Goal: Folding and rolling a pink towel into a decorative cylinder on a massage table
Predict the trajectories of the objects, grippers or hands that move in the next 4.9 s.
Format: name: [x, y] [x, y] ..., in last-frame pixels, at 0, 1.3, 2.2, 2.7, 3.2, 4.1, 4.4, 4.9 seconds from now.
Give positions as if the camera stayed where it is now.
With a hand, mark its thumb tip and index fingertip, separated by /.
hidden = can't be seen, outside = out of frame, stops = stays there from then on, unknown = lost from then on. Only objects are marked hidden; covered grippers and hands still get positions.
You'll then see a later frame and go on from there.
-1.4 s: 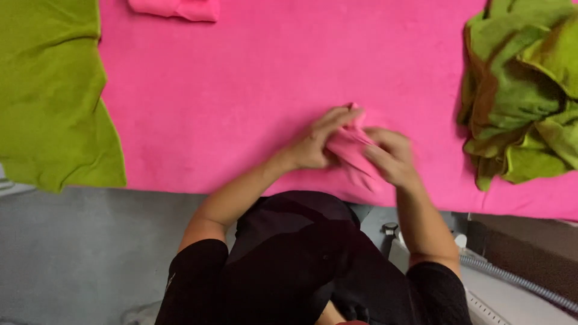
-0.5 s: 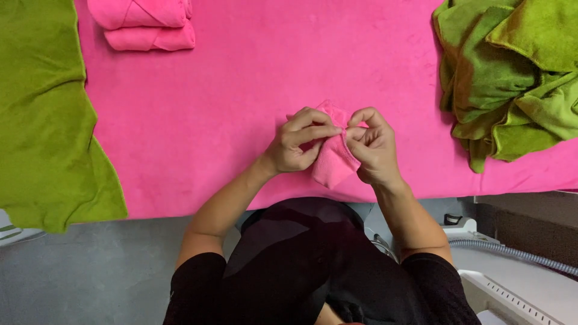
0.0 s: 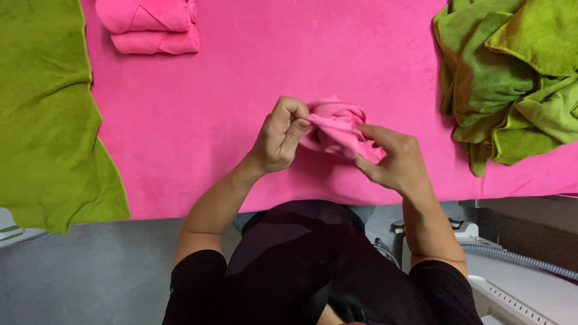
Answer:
pink towel: [338, 129] [319, 68] [337, 187] outside outside [314, 52] [317, 68] [316, 73]
left hand: [308, 122]/[311, 123] [261, 152]/[272, 131] [246, 257]/[255, 257] outside [232, 12]/outside [256, 140]/[267, 133] [262, 171]/[271, 167] [279, 174]/[278, 175]
right hand: [358, 151]/[357, 128] [363, 146]/[357, 139] [470, 260]/[456, 266] unknown

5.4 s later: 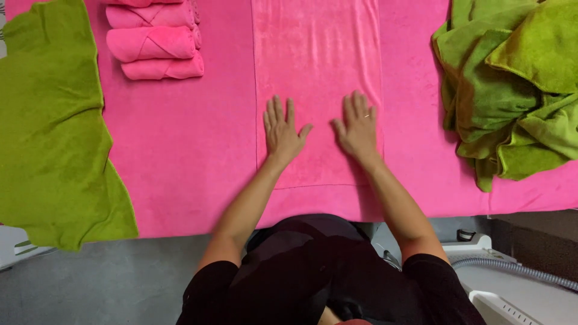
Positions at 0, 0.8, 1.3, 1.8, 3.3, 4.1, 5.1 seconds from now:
left hand: [313, 126]/[294, 100] [298, 57]/[271, 35] [292, 66]/[272, 33] [295, 67]/[274, 32] [301, 145]/[287, 117] [274, 183]/[277, 183] [272, 184]/[272, 182]
right hand: [331, 120]/[342, 98] [329, 33]/[346, 13] outside outside [338, 152]/[355, 124] [369, 182]/[364, 178] [377, 177]/[374, 173]

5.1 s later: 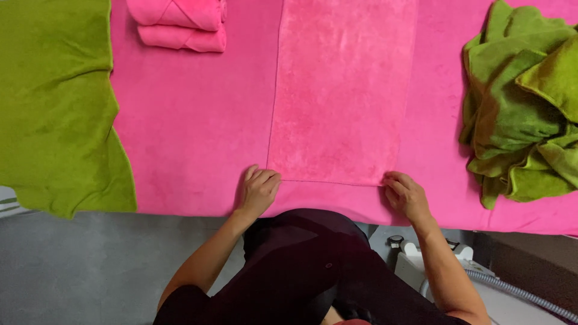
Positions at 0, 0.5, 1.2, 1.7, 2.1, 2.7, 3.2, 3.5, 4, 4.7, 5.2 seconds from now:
pink towel: [341, 86] [346, 74] [344, 50] [350, 52] [339, 58] [340, 59] [337, 53] stops
left hand: [280, 179]/[281, 177] [281, 176]/[279, 171] [264, 174]/[266, 176] [271, 155]/[266, 143] [312, 80]/[300, 51] [317, 78]/[300, 47] [321, 79]/[300, 47] unknown
right hand: [385, 186]/[383, 182] [378, 95]/[380, 94] [285, 44]/[281, 46] [283, 47]/[281, 45] [341, 41]/[334, 37] [397, 54]/[391, 50] [313, 98]/[333, 72] [375, 63]/[402, 47] [280, 65]/[272, 43] [278, 117]/[277, 84] [279, 169]/[273, 165]

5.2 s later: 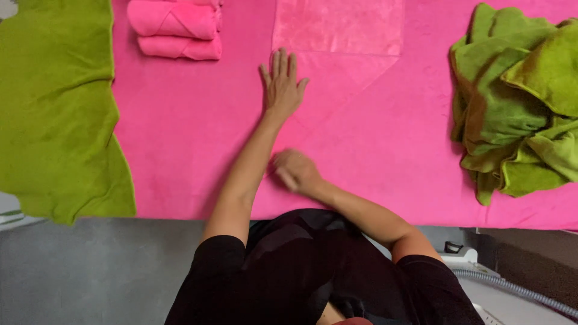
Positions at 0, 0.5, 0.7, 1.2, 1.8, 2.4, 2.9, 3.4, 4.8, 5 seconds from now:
pink towel: [330, 60] [330, 60] [330, 60] [325, 57] [323, 59] [322, 60] [319, 62] [305, 103] [298, 100] [298, 100]
left hand: [308, 79]/[294, 52] [313, 82]/[294, 51] [314, 83]/[294, 51] [255, 116]/[254, 122] [268, 138]/[257, 141] [263, 142]/[262, 154] [248, 145]/[246, 154] [201, 187]/[191, 196] [278, 142]/[255, 116] [281, 144]/[255, 115]
right hand: [274, 174]/[269, 171] [330, 102]/[347, 77] [371, 73]/[390, 57] [393, 52]/[401, 62] [384, 53]/[393, 56] [385, 50]/[388, 58] [388, 59]/[389, 64] [352, 148]/[355, 156] [290, 167]/[288, 152] [298, 166]/[304, 137]

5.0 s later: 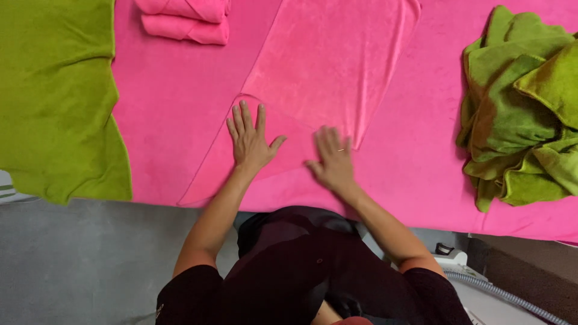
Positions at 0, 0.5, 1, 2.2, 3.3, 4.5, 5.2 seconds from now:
pink towel: [309, 95] [309, 95] [307, 87] [272, 73] [258, 66] [271, 78] [273, 77]
left hand: [286, 138]/[261, 106] [329, 158]/[331, 158] [338, 152]/[343, 155] [241, 106]/[243, 103] [281, 122]/[282, 123] [230, 112]/[232, 116] [266, 157]/[252, 158]
right hand: [302, 162]/[311, 132] [409, 32]/[404, 33] [418, 1]/outside outside outside outside outside

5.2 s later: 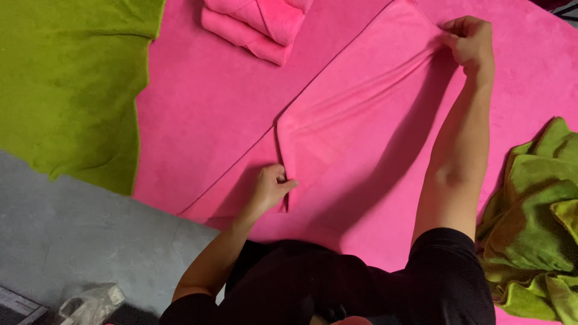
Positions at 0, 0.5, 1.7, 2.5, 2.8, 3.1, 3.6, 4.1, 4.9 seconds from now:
left hand: [296, 181]/[282, 179] [299, 192]/[289, 187] [300, 194]/[291, 183] [298, 189]/[288, 180] [301, 189]/[289, 179] [340, 163]/[335, 161] [343, 143]/[347, 141] [347, 142]/[350, 143] [346, 136]/[336, 100]
right hand: [442, 33]/[442, 26] [449, 35]/[452, 20] [448, 28]/[444, 14] [368, 55]/[407, 35] [456, 36]/[460, 30] [450, 31]/[449, 30] [451, 29]/[451, 30] [453, 32]/[448, 31] [381, 32]/[402, 6]

